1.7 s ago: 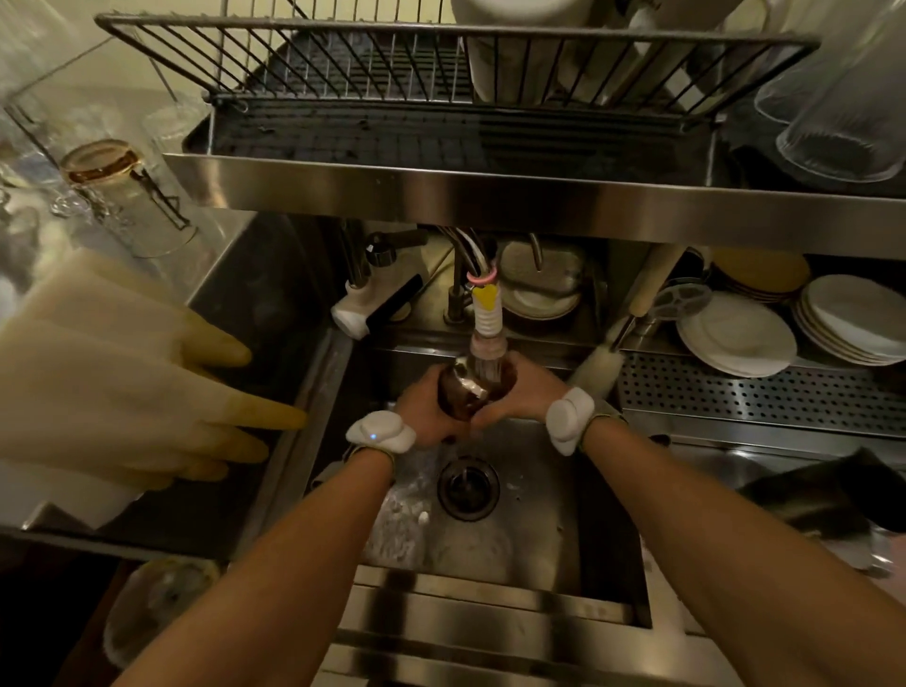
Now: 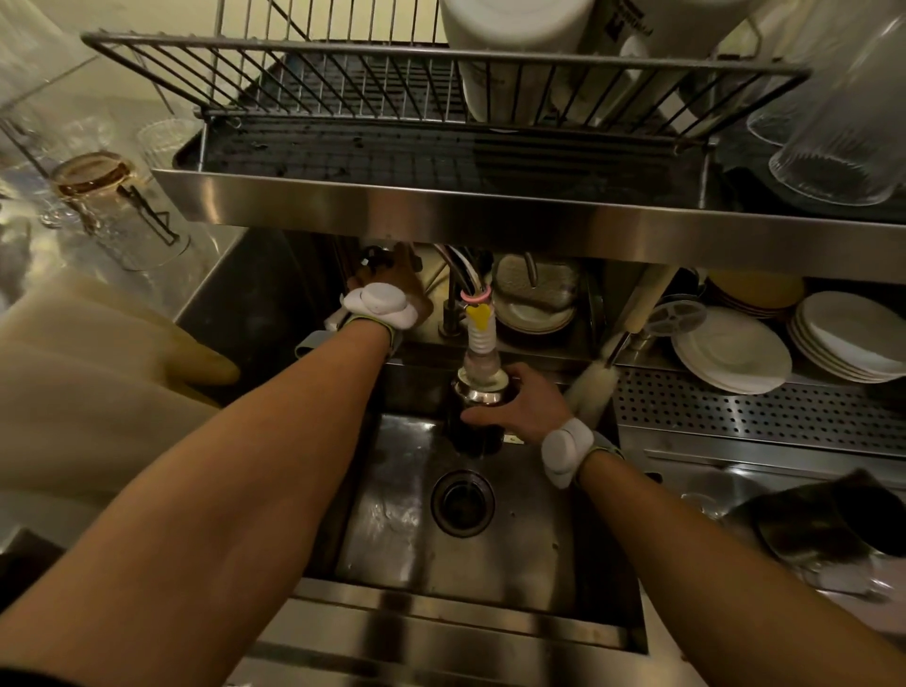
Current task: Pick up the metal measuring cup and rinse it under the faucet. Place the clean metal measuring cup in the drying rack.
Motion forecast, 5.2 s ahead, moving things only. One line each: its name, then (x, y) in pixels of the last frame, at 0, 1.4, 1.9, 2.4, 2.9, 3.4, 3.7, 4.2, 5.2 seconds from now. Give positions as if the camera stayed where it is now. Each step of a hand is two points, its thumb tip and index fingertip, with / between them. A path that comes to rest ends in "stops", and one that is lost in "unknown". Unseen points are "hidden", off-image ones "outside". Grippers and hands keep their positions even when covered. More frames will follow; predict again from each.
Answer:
shiny steel measuring cup: (478, 411) (493, 421) (485, 433) (483, 429) (481, 443) (472, 455) (476, 432) (458, 454) outside
left hand: (422, 290)/(400, 256) (424, 376)/(408, 337) (431, 440)/(442, 407) (426, 454)/(436, 421) (411, 455)/(417, 414) (455, 502)/(456, 409) (482, 485)/(471, 395) (460, 512)/(450, 418) (265, 137)/outside
right hand: (466, 416)/(491, 374) (480, 462)/(510, 399) (474, 465)/(501, 407) (471, 462)/(491, 422) (465, 473)/(483, 434) (471, 483)/(479, 436) (484, 409)/(480, 402) (452, 453)/(463, 424) (223, 51)/outside

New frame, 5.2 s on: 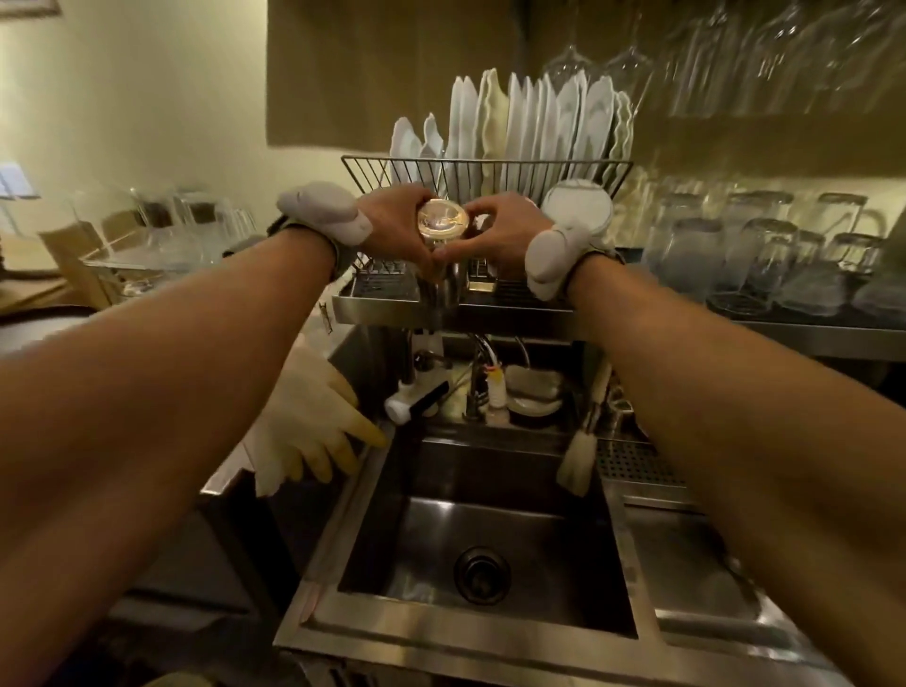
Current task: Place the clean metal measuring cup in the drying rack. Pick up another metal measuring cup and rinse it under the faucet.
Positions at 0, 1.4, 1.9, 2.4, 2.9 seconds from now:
shiny steel measuring cup: (442, 238) (386, 226) (381, 235) stops
left hand: (435, 277)/(440, 219) (386, 253)/(378, 196) (462, 270)/(451, 264) (606, 454)/(592, 451) (699, 523)/(688, 508)
right hand: (437, 256)/(443, 228) (375, 231)/(398, 215) (460, 269)/(465, 274) (609, 449)/(607, 451) (744, 532)/(780, 496)

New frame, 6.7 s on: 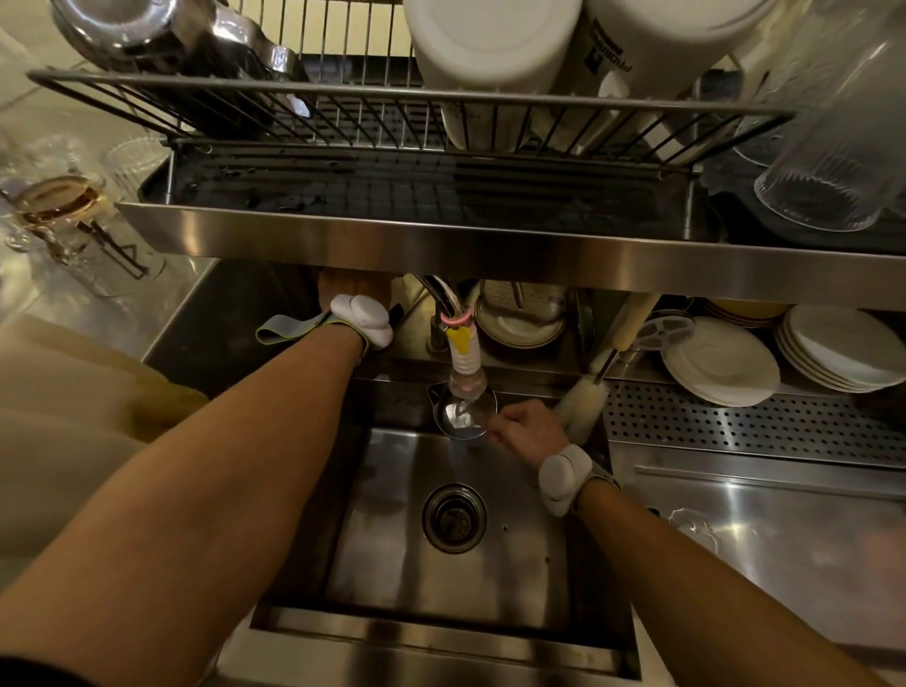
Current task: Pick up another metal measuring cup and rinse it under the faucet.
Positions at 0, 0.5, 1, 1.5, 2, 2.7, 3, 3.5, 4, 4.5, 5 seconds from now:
dark steel measuring cup: (464, 409) (462, 409) (464, 430) (458, 443) (457, 435) (477, 444) (479, 446) (477, 455) (479, 454) (488, 457) (478, 452)
right hand: (483, 417)/(491, 440) (480, 415)/(486, 438) (483, 425)/(492, 451) (479, 430)/(493, 458) (478, 425)/(493, 454) (486, 424)/(502, 453) (484, 427)/(500, 454) (485, 428)/(500, 455) (485, 422)/(503, 450) (495, 430)/(511, 456) (487, 431)/(502, 457)

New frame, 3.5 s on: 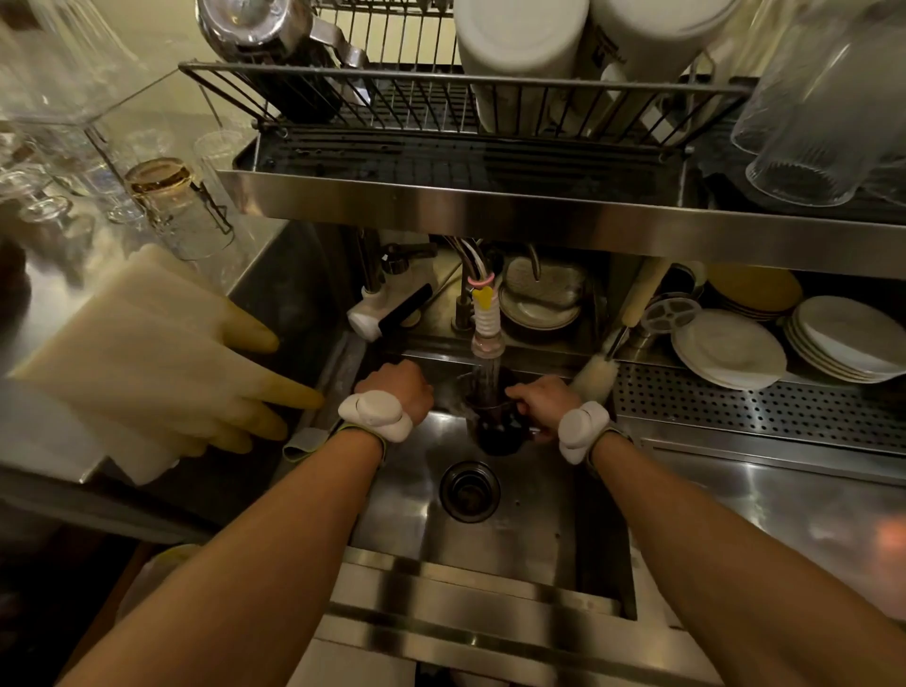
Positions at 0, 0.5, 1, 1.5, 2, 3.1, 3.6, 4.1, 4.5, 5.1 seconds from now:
left hand: (428, 384)/(416, 387) (433, 390)/(419, 387) (433, 397)/(429, 402) (432, 399)/(427, 406) (437, 400)/(430, 405) (434, 414)/(422, 415) (438, 414)/(430, 415) (438, 410)/(430, 410) (433, 413)/(426, 412) (437, 409)/(433, 402)
right hand: (501, 389)/(515, 410) (502, 383)/(517, 405) (510, 392)/(524, 412) (503, 392)/(516, 413) (485, 390)/(501, 415) (502, 376)/(505, 402) (513, 380)/(517, 403) (523, 368)/(523, 388) (512, 373)/(512, 397) (519, 376)/(525, 393)

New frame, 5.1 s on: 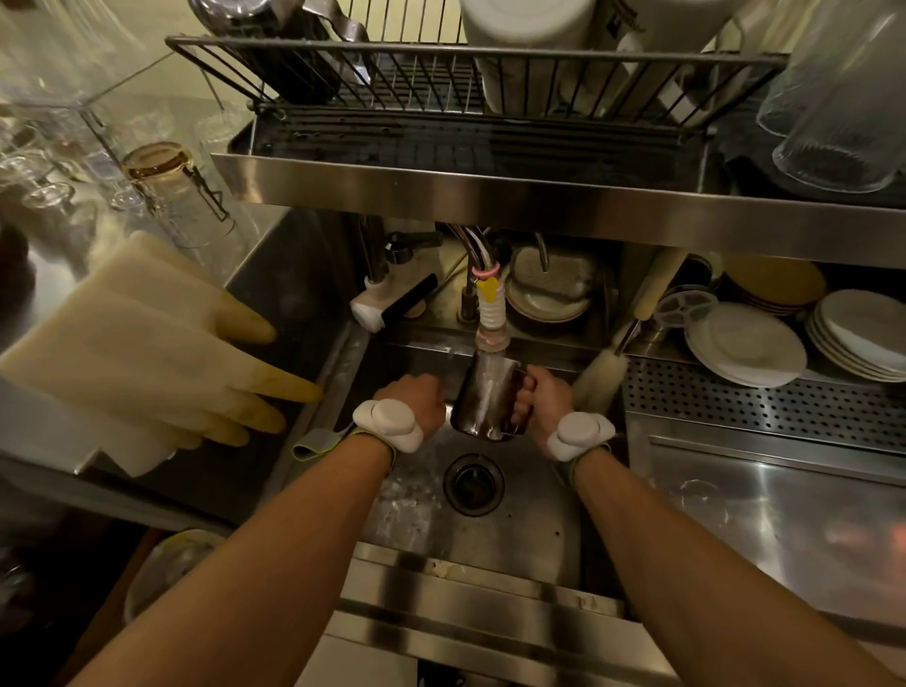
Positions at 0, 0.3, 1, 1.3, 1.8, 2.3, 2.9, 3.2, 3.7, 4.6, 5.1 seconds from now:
dark steel measuring cup: (487, 397) (494, 400) (489, 389) (476, 407) (490, 393) (475, 404) (477, 405) (479, 380) (494, 390) (485, 381) (480, 383)
left hand: (440, 404)/(436, 396) (464, 425)/(444, 395) (440, 406)/(440, 393) (438, 411)/(437, 403) (466, 390)/(472, 393) (481, 353)/(483, 387) (445, 377)/(456, 392) (438, 375)/(452, 391) (439, 369)/(446, 392) (441, 372)/(448, 384) (433, 381)/(439, 396)
right hand: (525, 372)/(531, 389) (525, 370)/(532, 390) (493, 364)/(484, 368) (467, 381)/(464, 388) (490, 392)/(477, 387) (490, 388)/(486, 379) (454, 417)/(495, 372) (451, 419)/(501, 362) (462, 416)/(507, 362) (463, 412)/(498, 352) (461, 417)/(493, 355)

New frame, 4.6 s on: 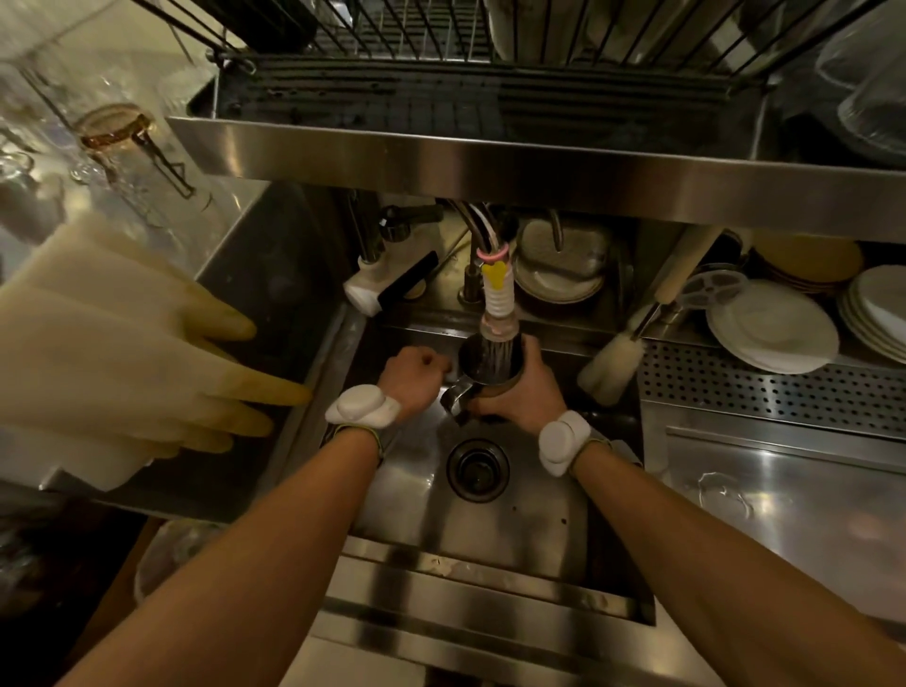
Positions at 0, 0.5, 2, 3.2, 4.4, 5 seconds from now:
dark steel measuring cup: (490, 371) (485, 373) (492, 403) (506, 409) (486, 397) (486, 383)
left hand: (443, 361)/(451, 373) (434, 371)/(441, 386) (442, 390)/(449, 395) (472, 395)/(471, 418) (464, 356)/(469, 368) (460, 346)/(463, 375)
right hand: (466, 405)/(505, 338) (465, 411)/(499, 342) (478, 431)/(506, 369) (479, 388)/(523, 373) (497, 352)/(483, 375) (492, 352)/(489, 352)

